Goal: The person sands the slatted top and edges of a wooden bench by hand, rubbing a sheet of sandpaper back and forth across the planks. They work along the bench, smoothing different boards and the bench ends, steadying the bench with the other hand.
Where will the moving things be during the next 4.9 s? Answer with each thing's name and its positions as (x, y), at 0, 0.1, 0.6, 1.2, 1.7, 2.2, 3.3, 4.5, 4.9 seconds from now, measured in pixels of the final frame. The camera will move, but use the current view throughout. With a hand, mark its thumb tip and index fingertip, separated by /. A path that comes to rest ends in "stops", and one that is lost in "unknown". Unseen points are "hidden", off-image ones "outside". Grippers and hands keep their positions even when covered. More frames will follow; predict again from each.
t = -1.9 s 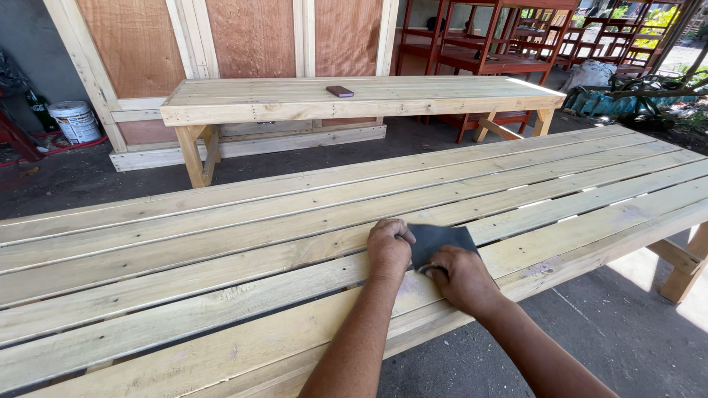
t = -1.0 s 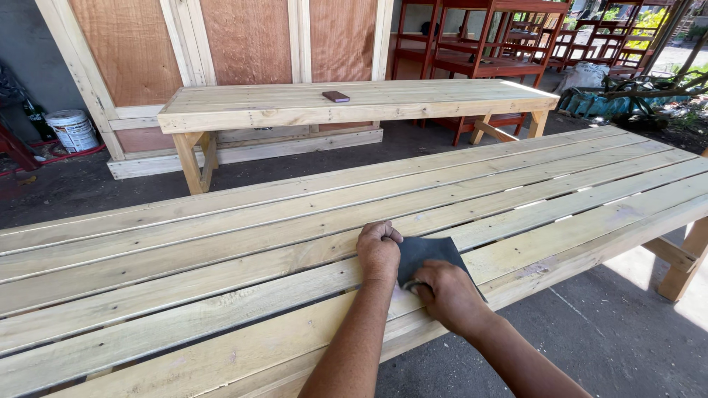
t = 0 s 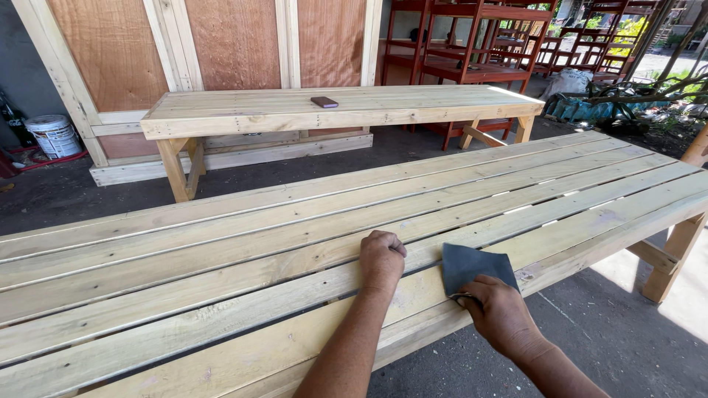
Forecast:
dark gray sandpaper sheet: (477, 270) (483, 261) (484, 246) (467, 253) (465, 254) (469, 248) (514, 236) (530, 226) (461, 243)
left hand: (393, 251)/(403, 253) (402, 253)/(411, 256) (422, 259)/(432, 259) (418, 254)/(428, 254) (417, 254)/(427, 256) (420, 255)/(430, 255) (443, 251)/(453, 251) (437, 249)/(448, 249) (425, 239)/(433, 236)
right hand: (466, 293)/(467, 294) (475, 282)/(474, 283) (472, 269)/(471, 263) (460, 276)/(460, 273) (462, 281)/(459, 275) (459, 272)/(461, 271) (502, 255)/(505, 251) (518, 241)/(524, 233) (450, 265)/(442, 253)

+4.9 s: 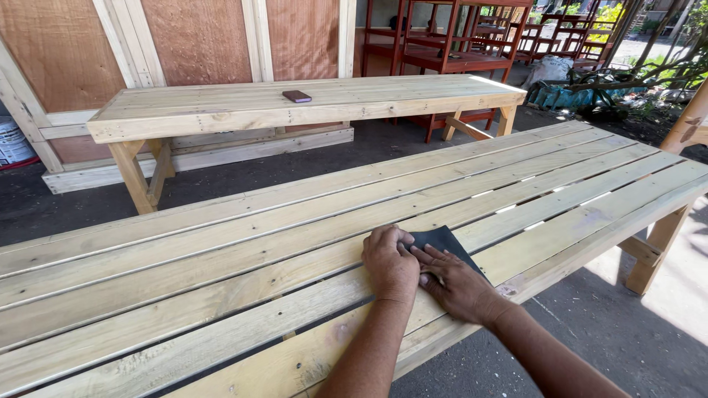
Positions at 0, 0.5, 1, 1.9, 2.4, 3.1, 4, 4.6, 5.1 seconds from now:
dark gray sandpaper sheet: (440, 250) (438, 251) (449, 265) (396, 287) (310, 323) (317, 310) (398, 283) (397, 278) (468, 274)
left hand: (400, 249)/(409, 245) (399, 248)/(409, 246) (391, 243)/(400, 239) (330, 252)/(334, 246) (256, 262)/(260, 255) (216, 268)/(224, 263) (196, 275)/(201, 275) (250, 309)/(249, 274) (236, 304)/(218, 272)
right hand: (429, 275)/(421, 260) (436, 281)/(427, 265) (445, 289)/(438, 274) (396, 325)/(389, 296) (320, 377)/(303, 336) (329, 353)/(319, 328) (337, 304)/(347, 265) (342, 289)/(357, 257) (409, 269)/(419, 242)

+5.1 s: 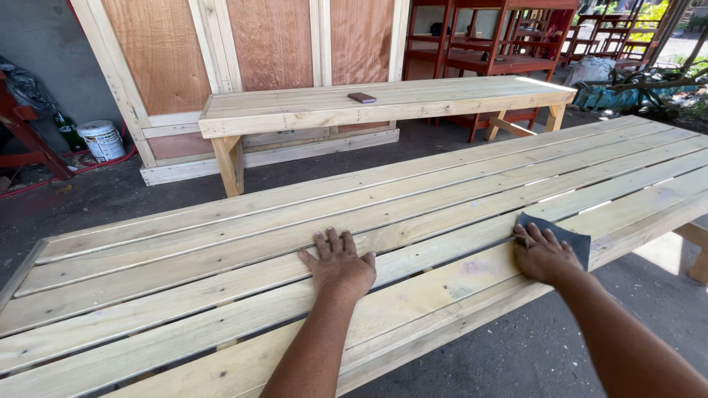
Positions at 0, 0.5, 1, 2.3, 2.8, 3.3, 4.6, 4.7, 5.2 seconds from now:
dark gray sandpaper sheet: (555, 239) (587, 218) (568, 197) (594, 212) (583, 216) (573, 217) (590, 200) (593, 198) (577, 197)
left hand: (370, 253)/(347, 231) (410, 244)/(391, 223) (505, 222)/(480, 204) (526, 212)/(502, 196) (532, 212)/(510, 196) stops
right hand: (500, 235)/(505, 215) (545, 218)/(547, 200) (544, 206)/(537, 192) (574, 224)/(560, 207) (558, 232)/(549, 212) (548, 231)/(540, 211) (585, 214)/(587, 208) (586, 215)/(586, 210) (570, 217)/(567, 215)

